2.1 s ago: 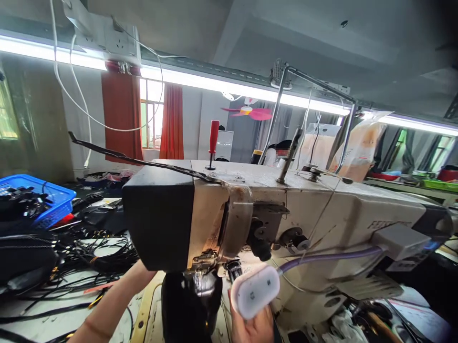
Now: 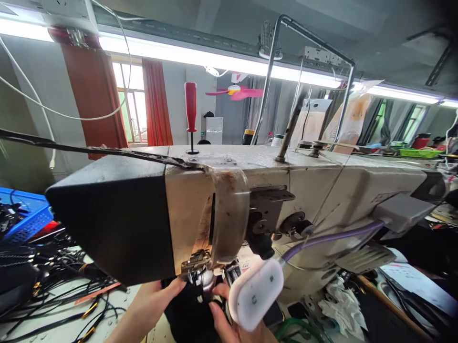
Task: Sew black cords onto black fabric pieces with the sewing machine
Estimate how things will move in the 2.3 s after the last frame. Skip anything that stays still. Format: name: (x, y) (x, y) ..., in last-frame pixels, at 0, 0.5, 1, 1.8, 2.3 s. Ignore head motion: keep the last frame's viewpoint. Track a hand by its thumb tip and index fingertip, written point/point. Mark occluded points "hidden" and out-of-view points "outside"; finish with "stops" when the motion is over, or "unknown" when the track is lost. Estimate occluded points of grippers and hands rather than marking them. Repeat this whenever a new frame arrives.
left hand: (186, 275)/(186, 274) (184, 277)/(181, 266) (186, 281)/(183, 269) (190, 291)/(183, 271) (193, 288)/(187, 259)
right hand: (214, 309)/(212, 288) (210, 334)/(213, 340) (207, 325)/(204, 324) (206, 317)/(202, 306) (205, 303)/(204, 299)

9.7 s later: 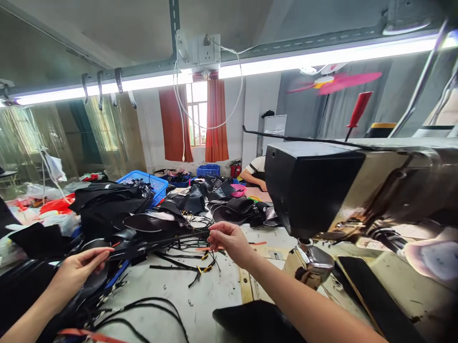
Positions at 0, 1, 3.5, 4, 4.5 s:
long black cord: (161, 242) (171, 246) (168, 309) (184, 276) (184, 276)
thin black cord: hidden hidden (188, 258) (186, 243) (181, 239)
left hand: (111, 252)/(113, 250) (120, 263)/(114, 255) (122, 313)/(121, 322) (148, 268)/(145, 266) (173, 238)/(168, 235)

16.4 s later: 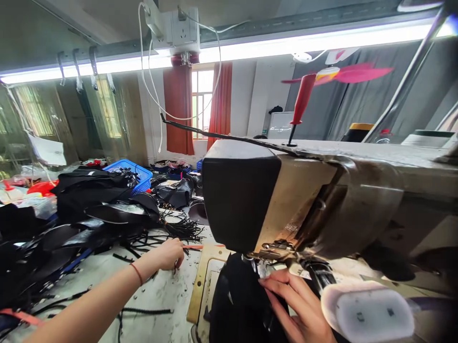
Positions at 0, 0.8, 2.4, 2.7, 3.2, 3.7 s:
black fabric piece: hidden (246, 309) (253, 310) (251, 305) (254, 303) (258, 305)
short black cord piece: (177, 264) (244, 261) (254, 276) (254, 272) (251, 269) (256, 275)
left hand: (188, 258)/(184, 257) (236, 267)/(241, 267) (248, 274)/(250, 279) (252, 272)/(251, 278) (244, 271)/(244, 272) (240, 291)/(261, 300)

